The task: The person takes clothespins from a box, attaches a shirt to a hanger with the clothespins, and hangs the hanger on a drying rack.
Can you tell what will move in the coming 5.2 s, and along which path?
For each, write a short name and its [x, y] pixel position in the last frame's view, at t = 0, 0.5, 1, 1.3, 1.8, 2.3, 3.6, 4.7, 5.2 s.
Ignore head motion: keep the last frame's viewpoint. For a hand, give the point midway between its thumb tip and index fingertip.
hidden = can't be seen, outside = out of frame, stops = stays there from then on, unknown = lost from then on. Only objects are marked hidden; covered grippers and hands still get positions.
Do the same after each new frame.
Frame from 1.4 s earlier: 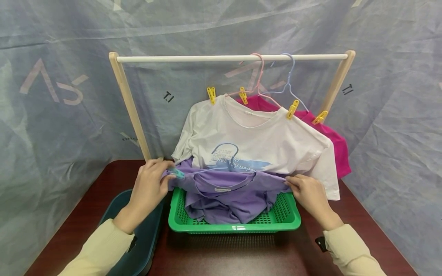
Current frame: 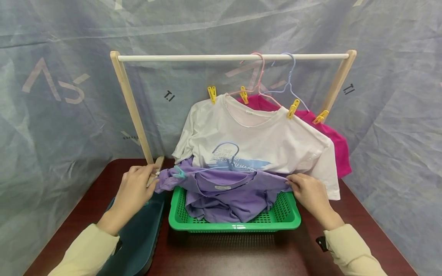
teal clothespin: hidden [143, 204] [143, 204] [143, 204] [143, 204] [143, 205] [140, 208] [141, 182] [151, 170]
left hand: [158, 176] [140, 190] [139, 204] [138, 203] [137, 203] [134, 206] [133, 210] [139, 183] [149, 171]

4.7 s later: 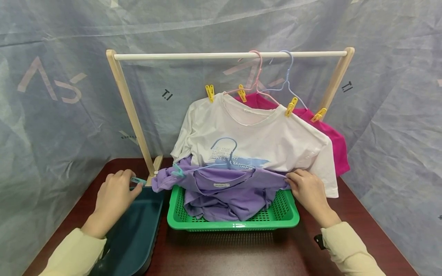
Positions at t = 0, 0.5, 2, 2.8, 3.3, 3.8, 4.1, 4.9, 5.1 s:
purple T-shirt: [224, 193] [224, 193] [234, 196] [226, 194] stops
teal clothespin: [139, 181] [149, 169] [229, 189] [262, 175] hidden hidden hidden [267, 167] [267, 167]
left hand: [137, 182] [147, 171] [229, 188] [266, 173] [267, 164] [270, 168] [271, 165] [254, 170] [248, 173]

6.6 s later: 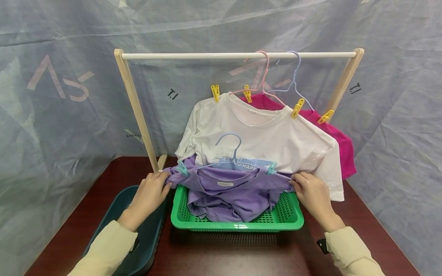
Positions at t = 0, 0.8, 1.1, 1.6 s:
purple T-shirt: [229, 194] [228, 191] [227, 184] hidden
light blue hanger: [234, 160] [233, 149] [231, 134] hidden
teal clothespin: [182, 168] [178, 159] [173, 144] hidden
teal clothespin: [271, 169] [272, 161] [273, 150] hidden
left hand: [171, 181] [166, 170] [160, 157] unknown
right hand: [293, 181] [295, 176] [296, 168] unknown

